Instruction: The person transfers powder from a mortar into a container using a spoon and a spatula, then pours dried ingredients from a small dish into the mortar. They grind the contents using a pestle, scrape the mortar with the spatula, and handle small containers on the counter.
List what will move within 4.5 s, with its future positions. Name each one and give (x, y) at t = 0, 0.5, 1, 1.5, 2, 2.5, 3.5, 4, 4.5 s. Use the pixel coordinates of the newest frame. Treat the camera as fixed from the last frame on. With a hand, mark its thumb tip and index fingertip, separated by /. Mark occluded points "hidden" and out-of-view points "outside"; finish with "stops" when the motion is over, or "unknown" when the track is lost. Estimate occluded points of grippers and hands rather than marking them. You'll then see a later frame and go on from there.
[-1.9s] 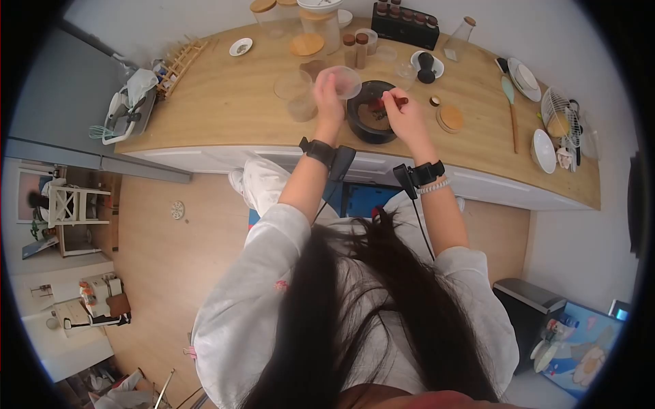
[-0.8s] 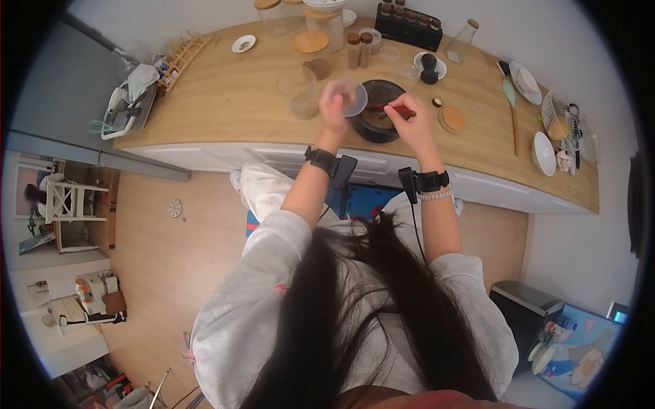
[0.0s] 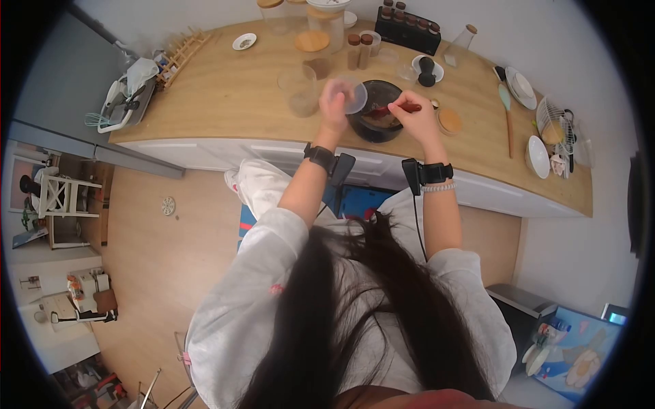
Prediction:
translucent plastic cup: (346, 96) (347, 96) (346, 96) (346, 98) (346, 94) (346, 93) (348, 94) (347, 93) (343, 83)
red silicone spatula: (393, 110) (398, 108) (407, 104) (403, 107) (398, 111) (396, 113) (383, 97) (405, 93) (392, 104)
right hand: (391, 108)/(395, 107) (398, 105)/(406, 107) (406, 94)/(413, 101) (409, 83)/(416, 95) (421, 88)/(418, 105) (429, 101)/(421, 113) (408, 106)/(405, 106) (439, 105)/(432, 106) (398, 95)/(396, 100)

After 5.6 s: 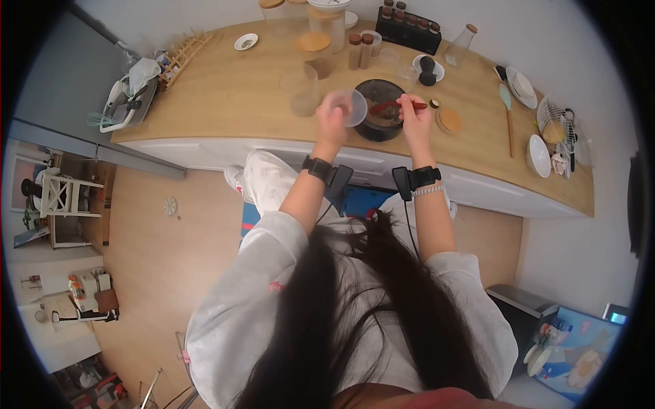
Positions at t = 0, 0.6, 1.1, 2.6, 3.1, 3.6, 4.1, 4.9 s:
translucent plastic cup: (346, 108) (343, 114) (349, 122) (336, 91) (337, 90) (340, 88) (346, 90) (341, 93)
red silicone spatula: (396, 105) (396, 105) (396, 106) (396, 90) (388, 99) (388, 95) (395, 99) (382, 88)
left hand: (339, 109)/(349, 101) (335, 118)/(343, 102) (348, 122)/(351, 107) (321, 88)/(338, 83) (324, 89)/(338, 83) (325, 88)/(339, 81) (337, 89)/(348, 86) (330, 93)/(340, 84)
right hand: (404, 96)/(399, 102) (405, 96)/(400, 101) (403, 97)/(399, 102) (402, 74)/(398, 86) (381, 77)/(386, 92) (379, 72)/(389, 91) (401, 74)/(401, 92) (404, 70)/(394, 85)

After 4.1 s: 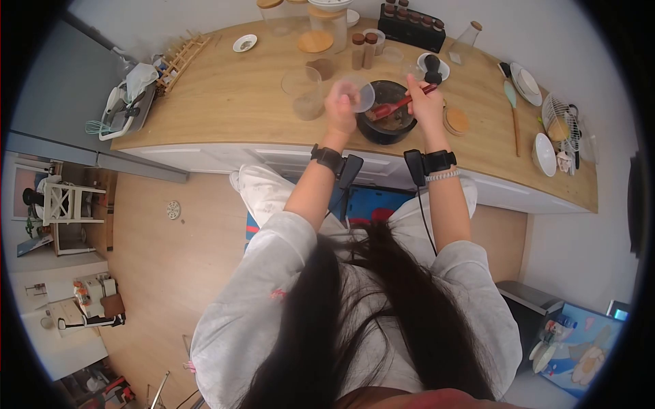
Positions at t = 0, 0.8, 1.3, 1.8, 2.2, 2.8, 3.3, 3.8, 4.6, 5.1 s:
translucent plastic cup: (353, 94) (348, 97) (345, 97) (351, 107) (353, 105) (357, 102) (360, 111) (359, 114) (350, 113) (347, 116)
red silicone spatula: (403, 102) (392, 92) (409, 96) (404, 100) stops
left hand: (344, 94)/(354, 90) (337, 99)/(346, 87) (332, 97)/(346, 85) (341, 108)/(353, 93) (344, 105)/(355, 93) (330, 100)/(355, 90) (352, 108)/(364, 102) (351, 115)/(362, 107) (335, 111)/(352, 101) (333, 116)/(347, 104)
right hand: (409, 77)/(408, 95) (414, 74)/(403, 89) (438, 90)/(420, 97) (420, 98)/(409, 103) stops

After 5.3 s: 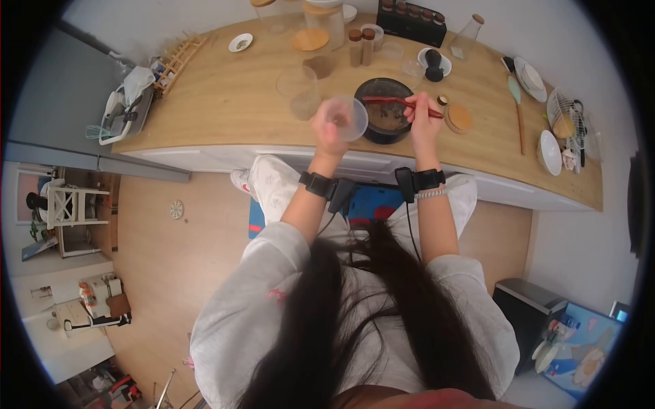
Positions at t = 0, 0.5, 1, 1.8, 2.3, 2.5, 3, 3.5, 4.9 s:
translucent plastic cup: (343, 119) (346, 117) (353, 125) (355, 130) (348, 109) (345, 105) (339, 106) (343, 107) (336, 105)
left hand: (328, 120)/(345, 104) (332, 119)/(345, 103) (345, 128)/(352, 109) (359, 146)/(353, 112) (344, 112)/(344, 96) (338, 107)/(345, 95) (332, 106)/(339, 95) (342, 115)/(341, 95) (337, 116)/(334, 93)

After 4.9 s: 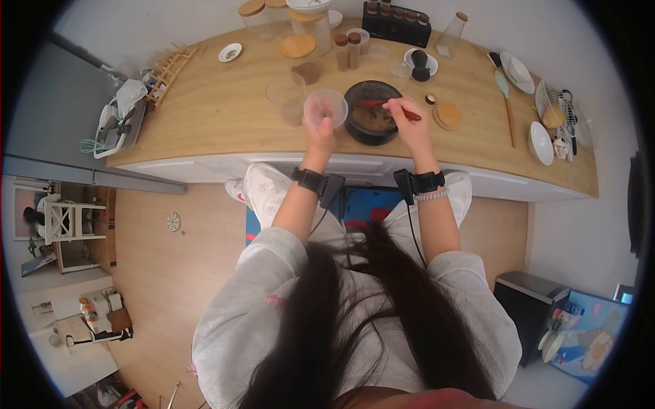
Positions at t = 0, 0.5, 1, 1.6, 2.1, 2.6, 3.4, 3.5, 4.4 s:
red silicone spatula: (389, 105) (395, 95) (388, 87) stops
small clear glass jar: (399, 74) (399, 74) (399, 74) (399, 74) (412, 82) (474, 97) (463, 97) stops
right hand: (399, 99)/(391, 103) (386, 77)/(396, 80) (380, 62)/(398, 70) (404, 61)/(400, 51) (409, 96)/(409, 70) (477, 86)/(480, 84) (464, 83)/(464, 89) stops

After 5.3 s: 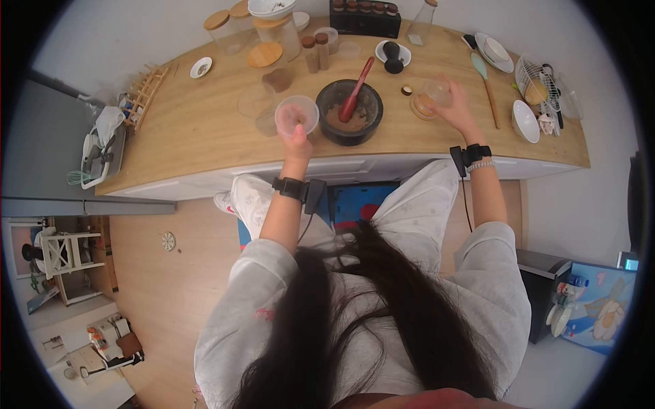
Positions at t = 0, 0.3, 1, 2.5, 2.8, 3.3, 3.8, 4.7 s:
red silicone spatula: (357, 88) (357, 88) (356, 91) (372, 110) (379, 109) (373, 104) (366, 109) (347, 110)
right hand: (433, 101)/(441, 79) (418, 111)/(422, 100) (359, 66)/(364, 74) (376, 98)/(378, 101) (384, 97)/(386, 98) (382, 104)/(382, 99) (384, 105)/(378, 102) (374, 119)/(364, 110)

